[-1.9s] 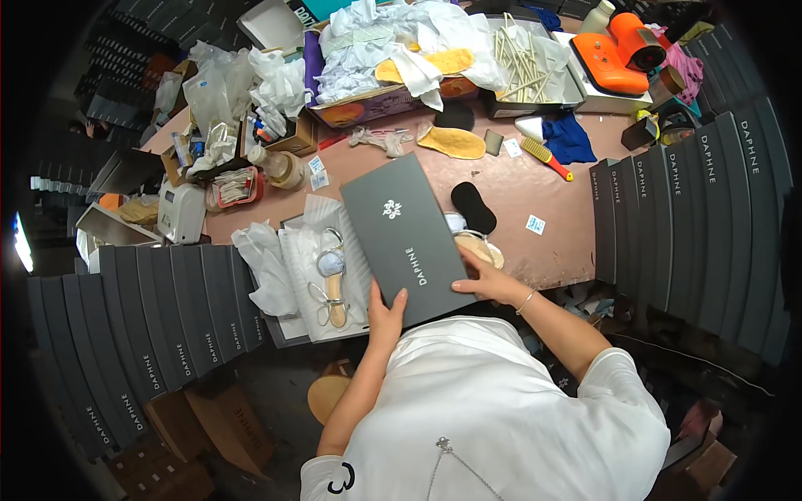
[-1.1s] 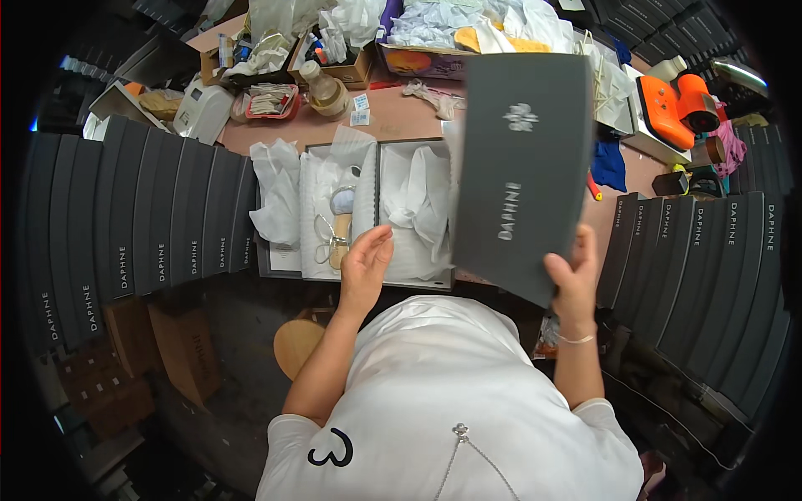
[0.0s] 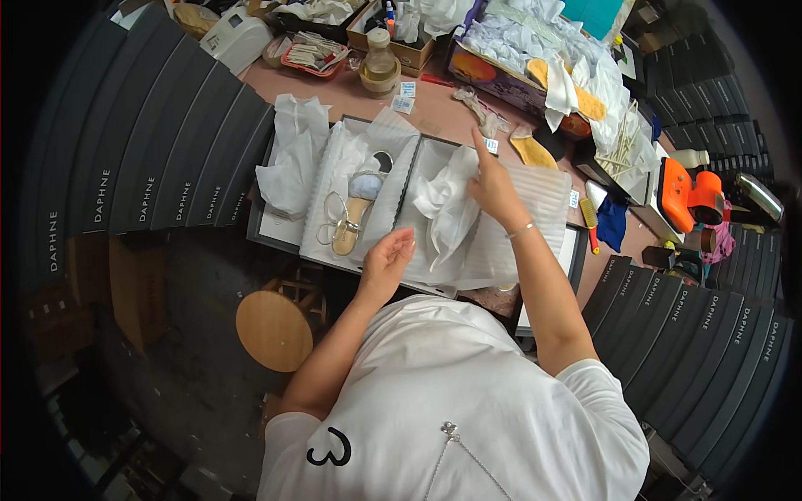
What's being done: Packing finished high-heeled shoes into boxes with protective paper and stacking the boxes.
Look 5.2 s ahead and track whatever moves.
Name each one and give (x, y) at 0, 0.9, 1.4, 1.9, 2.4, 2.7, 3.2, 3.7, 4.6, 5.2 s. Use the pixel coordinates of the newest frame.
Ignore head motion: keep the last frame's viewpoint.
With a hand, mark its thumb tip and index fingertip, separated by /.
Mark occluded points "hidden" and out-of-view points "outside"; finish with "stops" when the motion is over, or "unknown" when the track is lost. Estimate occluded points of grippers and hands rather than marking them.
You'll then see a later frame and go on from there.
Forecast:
silver high-heeled sandal: hidden hidden (564, 272) (488, 209) (465, 236) (464, 237) (497, 198) (485, 250) (450, 184) (395, 260)
white protective shoe bag: (292, 154) (292, 154) (292, 154) (292, 154) (292, 154) (299, 144) (286, 85) (384, 129) (461, 195) (396, 265)
white protective shoe bag: (447, 204) (353, 186) (369, 180) stops
striped translucent packing paper: (520, 228) (516, 226) (542, 233) stops
left hand: (411, 243)/(409, 229) (330, 207)/(311, 194) (478, 270)/(485, 236) (472, 214)/(455, 168) (322, 182)/(313, 163) (285, 118)/(282, 108) (241, 67)/(253, 75) (394, 145)/(408, 104) (481, 312)/(513, 301) (348, 257)/(360, 202)
right hand: (477, 179)/(476, 127) (492, 268)/(500, 252) (556, 290)/(583, 264) (490, 256)/(519, 213) (476, 266)/(478, 230) (478, 264)/(477, 227) (520, 215)/(491, 192) (527, 268)/(477, 240) (410, 212)/(405, 178) (468, 288)/(451, 250)

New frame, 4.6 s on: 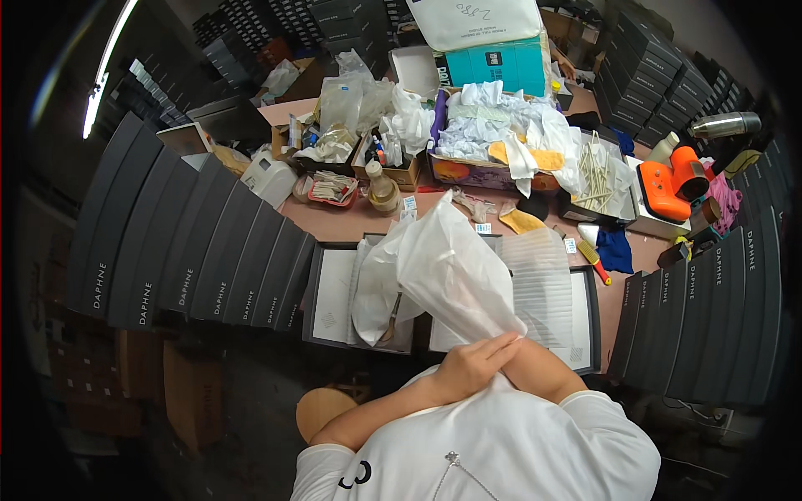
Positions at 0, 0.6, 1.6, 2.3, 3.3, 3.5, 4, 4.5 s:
gray DAPHNE shoebox lid: (581, 319) (581, 319) (579, 303) (472, 291) (486, 301) (517, 248) (480, 127) (487, 125)
gray shoebox base: (451, 328) (451, 328) (451, 328) (469, 299) (486, 307) (515, 255) (469, 166) (466, 163)
silver high-heeled sandal: (451, 269) (420, 332) hidden hidden hidden hidden hidden hidden
white protective shoe bag: (456, 273) (417, 335) (475, 282) hidden hidden hidden hidden hidden
white protective shoe bag: (378, 286) (378, 286) (378, 286) (378, 286) (378, 286) (378, 286) (402, 273) (396, 268)
left hand: (493, 358)/(514, 340) (381, 334)/(382, 292) (551, 370)/(563, 347) (438, 316)/(440, 322) (468, 312)/(469, 321) (463, 289)/(466, 278) (388, 317)/(365, 298) (380, 262)/(382, 273)
right hand: (423, 295)/(414, 271) (479, 342)/(462, 318) (573, 341)/(582, 330) (501, 306)/(498, 307) (517, 320)/(521, 307) (549, 278)/(545, 263) (497, 175)/(507, 165) (397, 285)/(388, 278)

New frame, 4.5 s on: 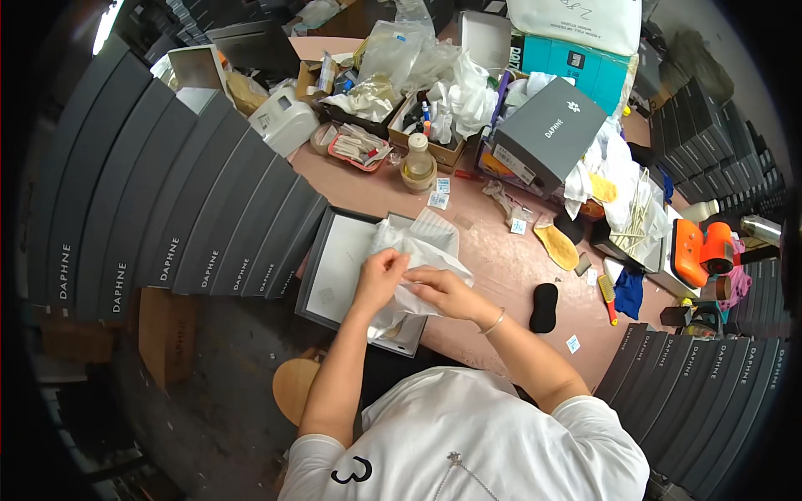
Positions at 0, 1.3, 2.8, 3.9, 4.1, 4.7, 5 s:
silver high-heeled sandal: hidden (453, 320) (491, 315) (536, 339) (538, 349) (542, 401) (525, 368)
white protective shoe bag: (420, 266) (475, 329) (536, 317) (536, 317) (516, 317) (547, 330) (490, 311)
left hand: (403, 254)/(401, 264) (419, 310)/(426, 296) (479, 313)/(476, 287) (470, 343)/(468, 309) (469, 353)/(487, 331) (526, 317)/(530, 309) (499, 338)/(513, 327)
right hand: (419, 287)/(409, 275) (482, 343)/(469, 319) (495, 356)/(523, 310) (532, 365)/(545, 329) (543, 370)/(543, 338) (559, 424)/(538, 384) (532, 374)/(522, 345)

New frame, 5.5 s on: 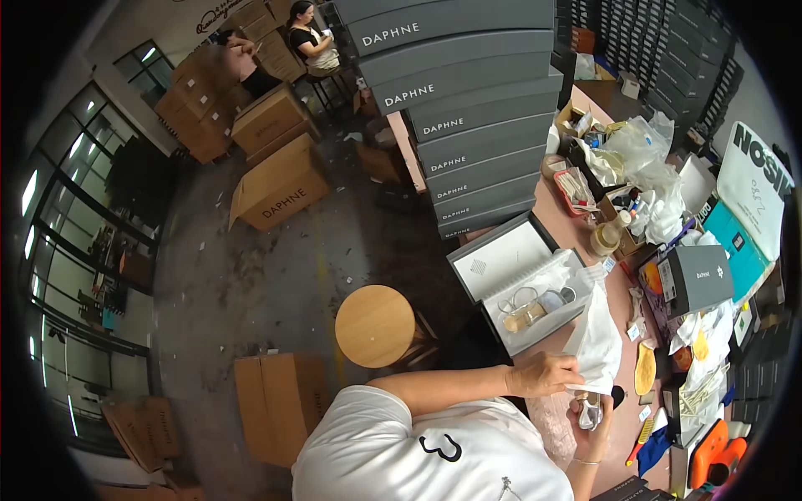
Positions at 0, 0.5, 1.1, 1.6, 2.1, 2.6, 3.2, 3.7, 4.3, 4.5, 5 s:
silver high-heeled sandal: (536, 309) (536, 309) (536, 309) (536, 309) (540, 309) (543, 317) (558, 388) (595, 390) (566, 392) (542, 374) (527, 356)
white protective shoe bag: (594, 341) (613, 387) (627, 387) (587, 308) (594, 377) (596, 387) stops
white protective shoe bag: hidden hidden hidden hidden (557, 269) (557, 269) (533, 298) (604, 275) (577, 316) (592, 308) (567, 306)
left hand: (565, 390)/(582, 384) (579, 437)/(590, 437) (576, 396)/(584, 365) (569, 335)/(569, 295) (512, 310)/(519, 303) (511, 284)/(518, 280) (556, 284)/(558, 278) (567, 291)/(571, 287) (543, 310)/(552, 301) (569, 309)/(576, 303) (561, 332)/(571, 328)
right hand: (604, 392)/(588, 388) (619, 396)/(616, 380) (611, 371)/(627, 357) (570, 393)/(595, 375) (591, 366)/(623, 365) (522, 326)/(562, 311) (538, 411)/(587, 386) (580, 432)/(622, 385) (565, 437)/(584, 385) (550, 398)/(560, 352) (547, 358)/(550, 336)

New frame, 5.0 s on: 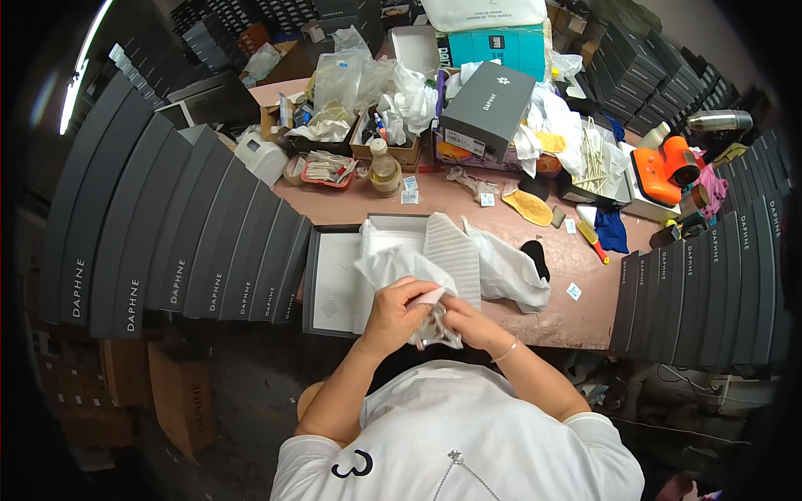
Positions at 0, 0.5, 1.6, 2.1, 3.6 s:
gray shoebox base: (396, 273) (396, 273) (396, 273) (396, 273) (417, 275)
silver high-heeled sandal: (432, 323) (451, 309) hidden hidden hidden
white protective shoe bag: (403, 276) (404, 271) (340, 281) (419, 278) (425, 264)
left hand: (423, 297)/(427, 285) (426, 274)/(424, 271) (322, 305)/(329, 290) (404, 319)/(399, 304) (418, 290)/(417, 287)
right hand: (443, 316)/(426, 297) (485, 308)/(458, 290) (380, 324)/(371, 301) (426, 276)/(414, 272) (524, 271)/(532, 255)

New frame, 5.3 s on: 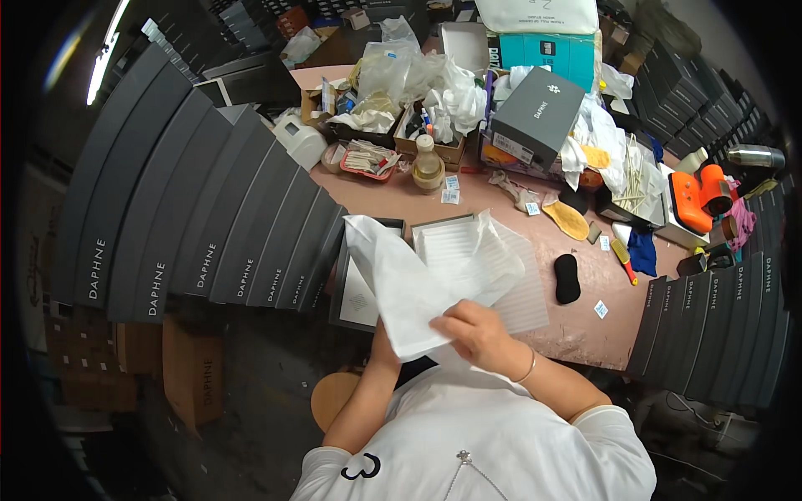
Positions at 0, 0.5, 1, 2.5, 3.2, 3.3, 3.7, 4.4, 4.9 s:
gray DAPHNE shoebox lid: (356, 282) (356, 282) (356, 282) (369, 272) (484, 287) (461, 284) (497, 290) hidden hidden
gray shoebox base: (449, 269) (449, 269) (449, 269) (450, 280) (450, 270) (456, 285) (490, 293) hidden hidden
white protective shoe bag: (403, 288) (405, 329) (455, 271) (451, 269) hidden hidden hidden hidden hidden
striped translucent packing paper: (520, 286) (520, 286) (481, 269) (457, 297) hidden hidden hidden hidden hidden
closed gray DAPHNE shoebox: (107, 182) (107, 182) (107, 182) (107, 182) (107, 182) (107, 182) (107, 182) (107, 182) (152, 147)
left hand: (395, 299)/(413, 284) (392, 320)/(403, 281) (466, 277)/(453, 271) (395, 305)/(384, 295) (447, 323)/(436, 297) (428, 299)/(424, 289) (455, 303)/(455, 296) (85, 361)/(68, 344) (79, 251)/(87, 196)
right hand: (445, 337)/(432, 324) (462, 349)/(454, 300) (459, 294)/(467, 272) (432, 288)/(439, 254) (506, 276)/(506, 278) (481, 277)/(483, 278) (515, 298)/(523, 276) (454, 225)/(444, 162) (227, 32)/(203, 73)

